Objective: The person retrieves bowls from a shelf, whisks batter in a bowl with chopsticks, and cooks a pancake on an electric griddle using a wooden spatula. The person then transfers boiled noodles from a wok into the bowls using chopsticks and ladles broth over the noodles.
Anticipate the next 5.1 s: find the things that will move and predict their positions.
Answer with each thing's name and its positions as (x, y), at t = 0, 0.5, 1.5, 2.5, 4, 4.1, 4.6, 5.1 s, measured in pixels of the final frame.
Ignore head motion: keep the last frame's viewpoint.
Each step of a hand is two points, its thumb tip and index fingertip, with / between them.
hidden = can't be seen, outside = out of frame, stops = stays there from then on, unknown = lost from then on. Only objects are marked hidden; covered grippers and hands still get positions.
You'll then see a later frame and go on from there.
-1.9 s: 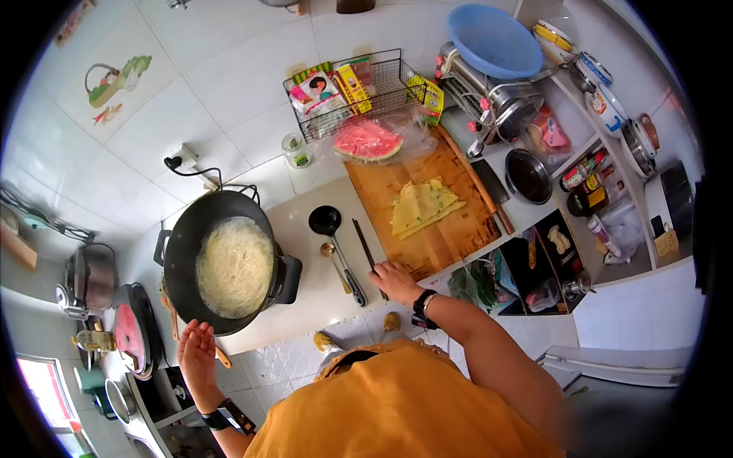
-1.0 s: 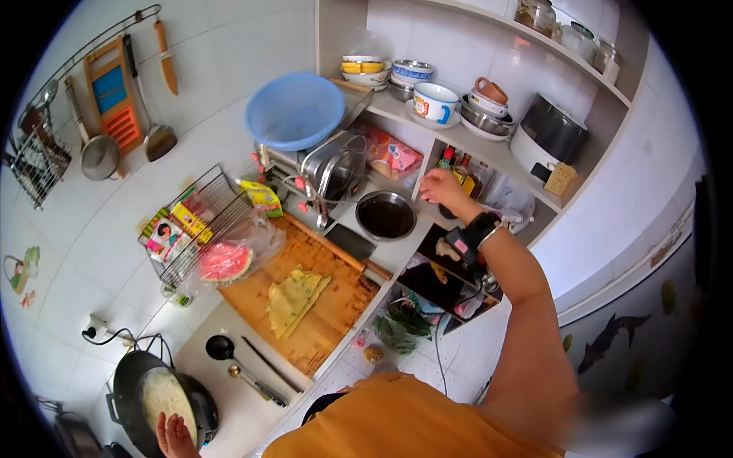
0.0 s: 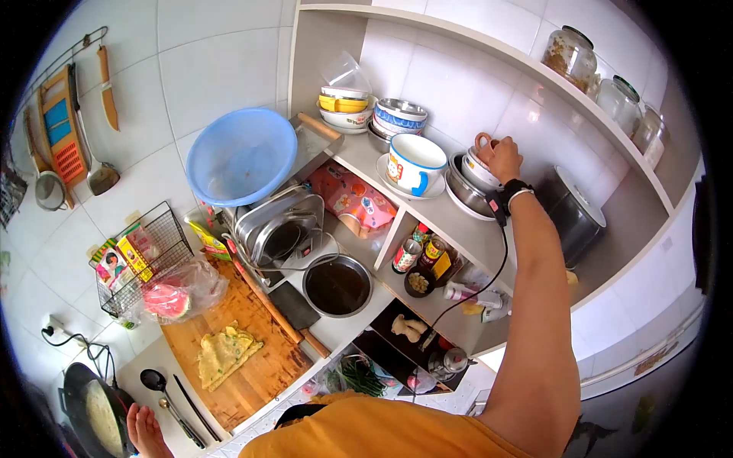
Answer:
small terracotta mug: (487, 150) (428, 131) (419, 150) (423, 152) hidden hidden hidden hidden
white bowl with leaf pattern: (481, 165) (481, 165) (481, 165) (494, 137) hidden hidden hidden hidden
white ceramic bowl: (478, 172) (478, 172) (478, 172) (486, 150) hidden hidden hidden hidden
left hand: (135, 412)/(131, 401) (142, 397)/(139, 385) (142, 402)/(140, 393) (148, 392)/(145, 382) unknown
right hand: (492, 146)/(495, 146) (436, 133)/(443, 131) (426, 135)/(435, 144) (507, 154)/(506, 151) unknown

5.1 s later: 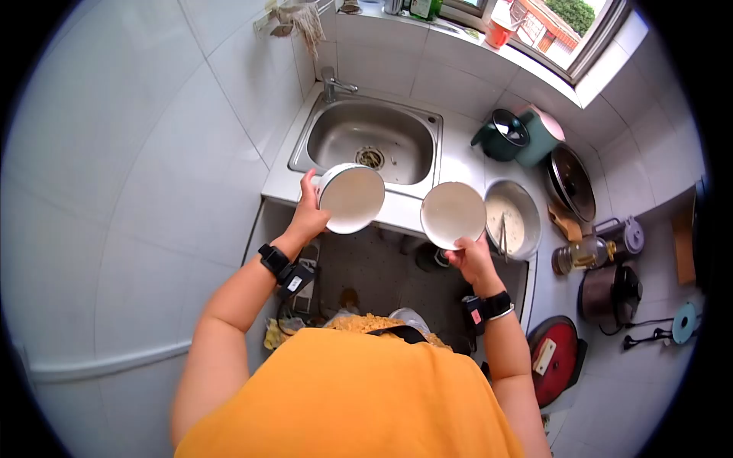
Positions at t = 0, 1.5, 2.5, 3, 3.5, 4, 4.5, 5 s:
white bowl with leaf pattern: (454, 215) (435, 94) (526, 311) outside outside outside outside outside
white ceramic bowl: (349, 198) (356, 76) (389, 128) (520, 326) (514, 450) outside outside outside
left hand: (329, 200)/(313, 158) (340, 82)/(337, 52) (384, 127)/(375, 111) (532, 336)/(531, 326) (532, 449)/(524, 446) outside outside outside
right hand: (462, 235)/(470, 216) (451, 112)/(460, 91) (509, 338)/(506, 332) outside outside outside outside outside

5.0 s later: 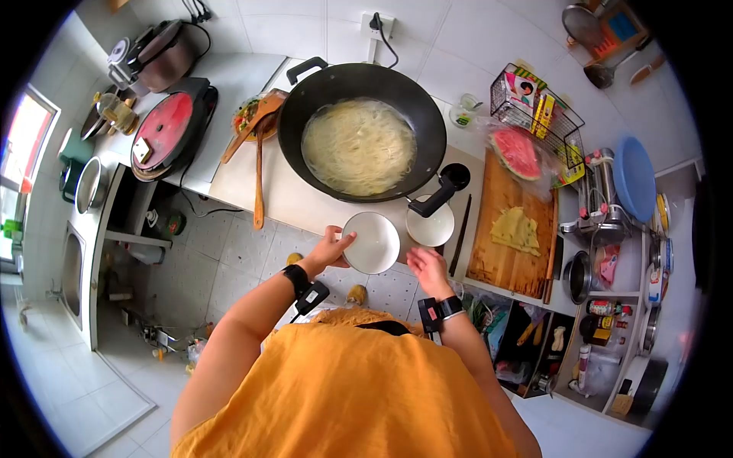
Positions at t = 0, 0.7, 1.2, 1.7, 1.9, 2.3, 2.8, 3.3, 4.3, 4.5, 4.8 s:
white ceramic bowl: (370, 243) (383, 234) (383, 234) (373, 228) (373, 228) (373, 228) hidden hidden hidden hidden hidden
pair of batter-coated chopsticks: (91, 194) (91, 194) (91, 194) (91, 194) (91, 194) (91, 194) (91, 194) (91, 194) (91, 194) (90, 192) (87, 177)
left hand: (357, 228)/(345, 228) (327, 196)/(308, 173) (314, 206)/(312, 185) (224, 243)/(269, 239) (212, 257)/(234, 246) (138, 295)/(148, 288) (72, 332)/(72, 324) (47, 333)/(50, 334) unknown
right hand: (419, 249)/(416, 247) (394, 255)/(392, 249) (397, 251)/(395, 250) (344, 276)/(335, 273) (298, 275)/(292, 270) (200, 262)/(202, 259) (132, 233)/(135, 232) (92, 202)/(94, 202) (87, 202)/(78, 208) (88, 200)/(86, 202) (75, 178)/(76, 177)

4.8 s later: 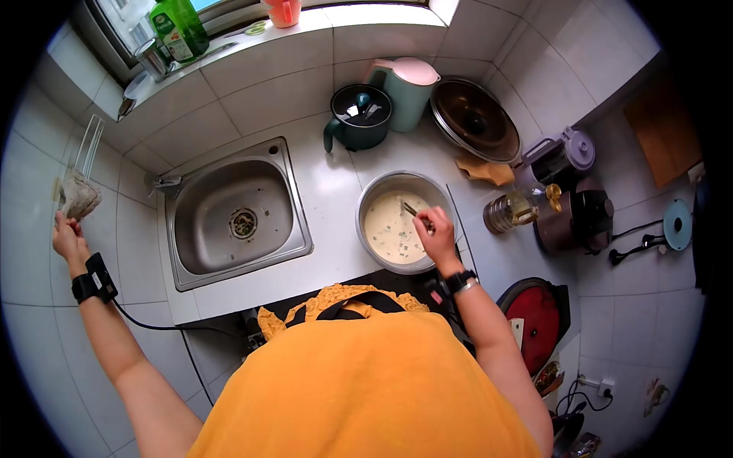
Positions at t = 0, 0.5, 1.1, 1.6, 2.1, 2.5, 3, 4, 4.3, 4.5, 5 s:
pair of batter-coated chopsticks: (417, 215) (432, 213) (424, 248) (451, 223) (422, 242) (451, 235) (447, 236) (426, 222) (406, 230) (451, 241) (447, 223)
left hand: (57, 208)/(65, 214) (58, 211)/(65, 217) (60, 212)/(64, 216) (61, 213)/(68, 218) (65, 215)/(71, 216) (70, 221)/(74, 223) (293, 208)/(299, 205) (355, 229)/(354, 212) stops
right hand: (417, 209)/(420, 210) (431, 212)/(431, 213) (448, 234)/(448, 238) (449, 214)/(447, 216) (440, 236)/(439, 239) (458, 228)/(457, 231) (452, 231)/(451, 234) (432, 220)/(433, 218) (413, 225)/(411, 228) (453, 238)/(451, 240) (448, 222)/(445, 222)

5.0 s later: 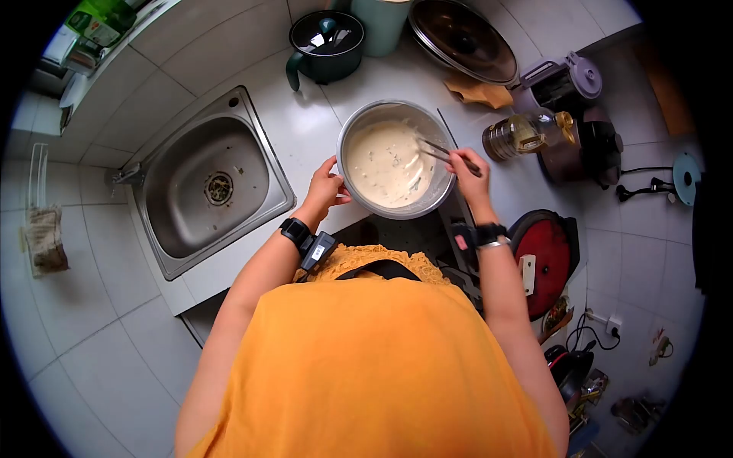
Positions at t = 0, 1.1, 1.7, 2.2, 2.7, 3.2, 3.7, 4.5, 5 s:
pair of batter-coated chopsticks: (447, 156) (450, 161) (433, 156) (452, 178) (439, 158) (418, 179) (450, 181) (461, 170) (444, 182)
right hand: (448, 154)/(445, 154) (450, 161)/(447, 161) (441, 153)/(438, 153) (455, 171)/(451, 173) (449, 156)/(446, 157) (427, 179)/(424, 180) (459, 176)/(456, 179) (466, 165)/(463, 166) (456, 166)/(454, 168)

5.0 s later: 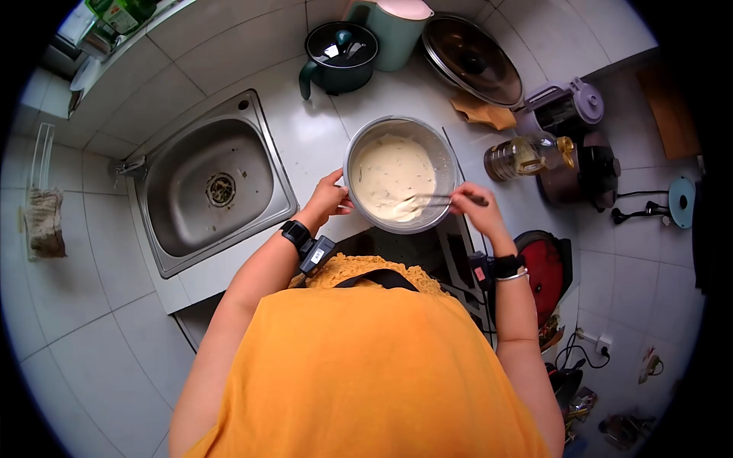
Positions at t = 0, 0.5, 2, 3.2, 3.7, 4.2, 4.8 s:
pair of batter-coated chopsticks: (444, 199) (454, 202) (400, 203) stops
red electric griddle lid: (543, 275) (543, 275) (543, 275) (533, 282) (535, 281) (585, 279) (603, 249)
left hand: (344, 187)/(347, 166) (348, 190)/(350, 170) (418, 253)/(413, 258) (397, 251)/(403, 255) (387, 252)/(393, 257) (406, 290)/(410, 291) (411, 327)/(411, 324)
right hand: (458, 185)/(456, 186) (456, 182)/(454, 185) (523, 326)/(535, 320) (516, 308)/(529, 302) (528, 312)/(537, 306) (615, 289)/(608, 285) (636, 251)/(630, 248)

